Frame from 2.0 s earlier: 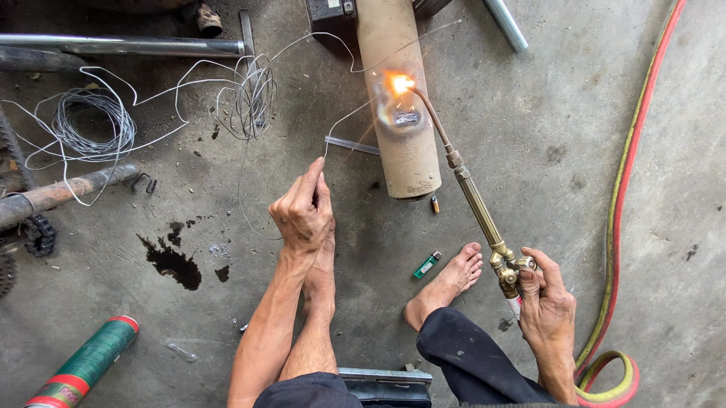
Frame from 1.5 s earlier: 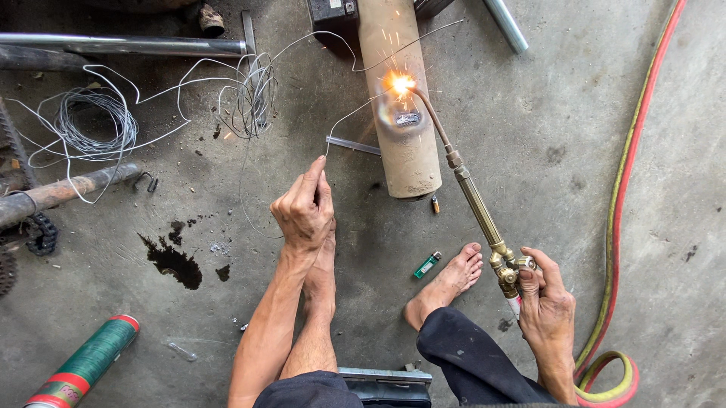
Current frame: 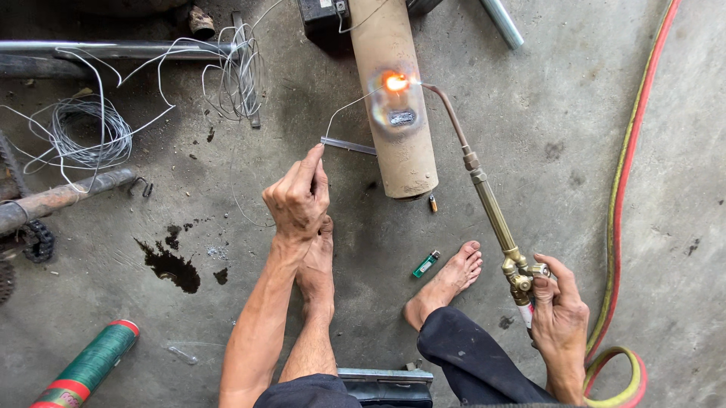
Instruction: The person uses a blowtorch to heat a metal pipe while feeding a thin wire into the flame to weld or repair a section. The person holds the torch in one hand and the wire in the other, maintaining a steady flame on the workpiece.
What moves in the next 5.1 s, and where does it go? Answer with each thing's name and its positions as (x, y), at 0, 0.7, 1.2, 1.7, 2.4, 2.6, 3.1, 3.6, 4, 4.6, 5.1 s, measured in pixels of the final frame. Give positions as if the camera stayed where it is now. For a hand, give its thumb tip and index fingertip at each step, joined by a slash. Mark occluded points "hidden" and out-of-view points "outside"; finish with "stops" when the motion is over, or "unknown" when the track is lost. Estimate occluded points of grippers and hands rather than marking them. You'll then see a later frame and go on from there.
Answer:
brass welding torch: (490, 206) (481, 202) (481, 201) (479, 201) (470, 197) (470, 197) (469, 197) (471, 198) (500, 203) (482, 201) (482, 200)
thin filler wire: (332, 117) (336, 116) (338, 111) (335, 101) (332, 97) (332, 96) (334, 98) (335, 98) (344, 98) (348, 94) (349, 94)
left hand: (317, 162)/(320, 146) (317, 159)/(322, 143) (318, 157)/(325, 137) (311, 145)/(321, 125) (305, 139)/(316, 120) (306, 138)/(318, 121) (306, 139)/(319, 123) (306, 140)/(320, 122) (321, 138)/(327, 123) (322, 133)/(332, 116) (324, 131)/(335, 114)
right hand: (539, 277)/(538, 260) (530, 271)/(531, 253) (530, 271)/(530, 253) (529, 271)/(530, 254) (521, 266)/(522, 249) (521, 266)/(522, 249) (520, 266)/(520, 248) (521, 266)/(522, 249) (546, 275)/(548, 258) (530, 269)/(532, 251) (530, 269)/(532, 251)

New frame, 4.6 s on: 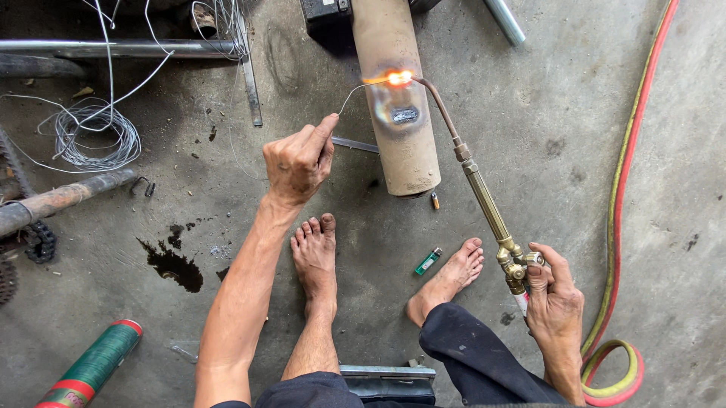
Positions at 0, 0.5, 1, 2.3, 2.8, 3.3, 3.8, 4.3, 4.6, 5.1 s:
brass welding torch: (484, 198) (484, 198) (477, 196) (521, 210) (526, 206) (497, 214) (495, 204) (492, 203) (488, 202) (486, 202)
thin filler wire: (351, 93) (352, 93) (347, 86) (325, 90) (332, 69) (322, 127) (349, 126) (345, 120) stops
left hand: (325, 132)/(335, 114) (327, 130)/(337, 113) (315, 118)/(330, 105) (305, 132)/(310, 137) (310, 158)/(324, 142) (288, 185)/(297, 181) (303, 170)/(307, 157) (302, 157)/(311, 144) stops
right hand: (532, 266)/(534, 248) (533, 266)/(534, 248) (528, 264)/(528, 246) (571, 284)/(568, 264) (574, 276)/(565, 253) (547, 282)/(542, 261) (547, 276)/(547, 256) (544, 273)/(545, 254) (541, 272)/(542, 253) (540, 270)/(539, 252)

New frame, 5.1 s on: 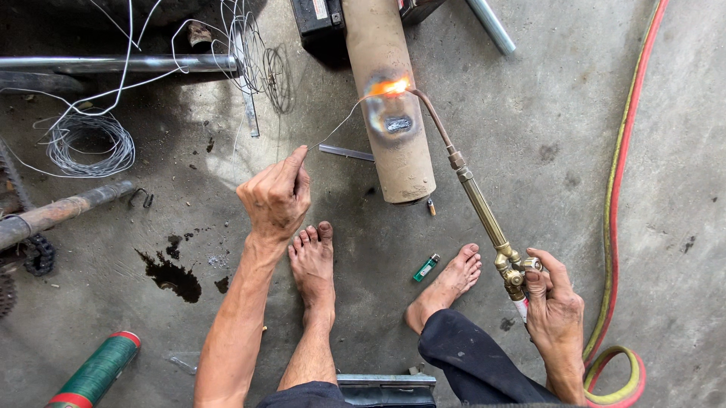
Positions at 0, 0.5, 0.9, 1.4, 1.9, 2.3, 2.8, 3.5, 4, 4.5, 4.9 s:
left hand: (294, 166)/(304, 147) (295, 162)/(304, 143) (297, 163)/(308, 145) (295, 162)/(305, 142) (292, 158)/(303, 138) (291, 154)/(301, 137) (290, 153)/(301, 135) (295, 152)/(305, 137) (298, 151)/(308, 135) stops

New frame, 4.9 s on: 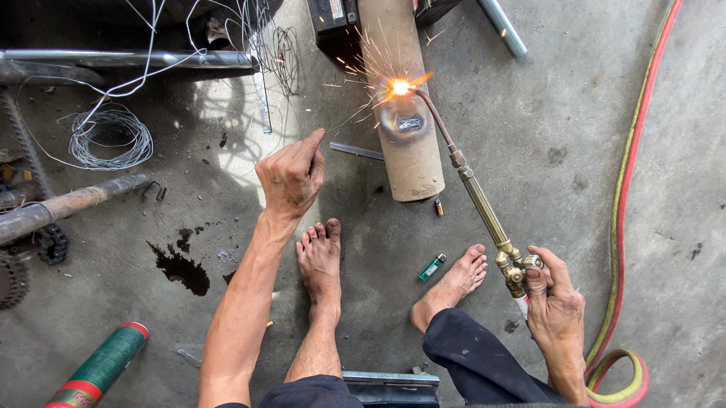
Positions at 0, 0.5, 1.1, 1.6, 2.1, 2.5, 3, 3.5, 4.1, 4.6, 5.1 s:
brass welding torch: (480, 203) (478, 203) (507, 214) (505, 208) (491, 204) (489, 202) (490, 202) (482, 202) stops
left hand: (312, 145)/(322, 131) (313, 146)/(323, 132) (325, 160)/(332, 146) (315, 157)/(316, 147) (317, 160)/(322, 144) (318, 157)/(324, 142) stops
right hand: (531, 270)/(532, 252) (529, 267)/(530, 250) (556, 283)/(556, 266) (554, 275)/(556, 258) (542, 271)/(543, 253) (540, 270)/(541, 252) (540, 270)/(541, 252) (535, 268)/(536, 251) stops

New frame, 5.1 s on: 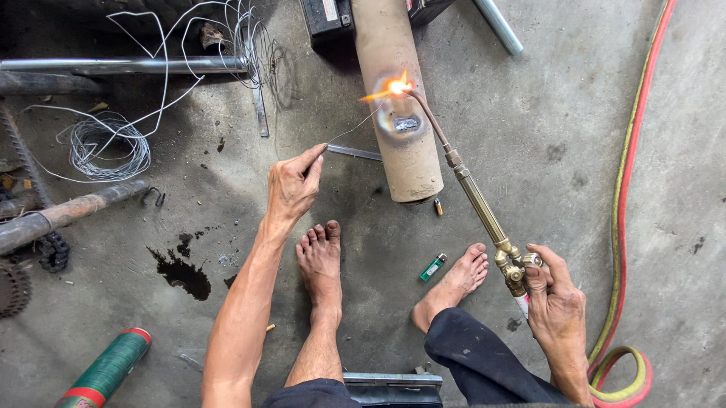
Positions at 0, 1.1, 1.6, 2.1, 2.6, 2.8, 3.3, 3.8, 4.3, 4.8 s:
brass welding torch: (476, 203) (478, 204) (479, 203) (479, 204) (479, 203) (478, 203) (500, 211) (491, 206) stops
left hand: (319, 159)/(326, 145) (323, 154)/(328, 141) (325, 154)/(330, 140) (326, 153)/(331, 139) (326, 152)/(330, 139) (326, 152)/(332, 139) (319, 152)/(322, 136) (323, 152)/(332, 136) (329, 147)/(337, 133) (330, 145)/(339, 132)
right hand: (531, 268)/(531, 249) (532, 269)/(532, 250) (532, 269)/(533, 250) (532, 270)/(534, 250) (532, 270)/(534, 251) (532, 268)/(533, 250) (551, 278)/(553, 260) (545, 275)/(546, 257) (541, 273)/(542, 255) (541, 272)/(541, 254)

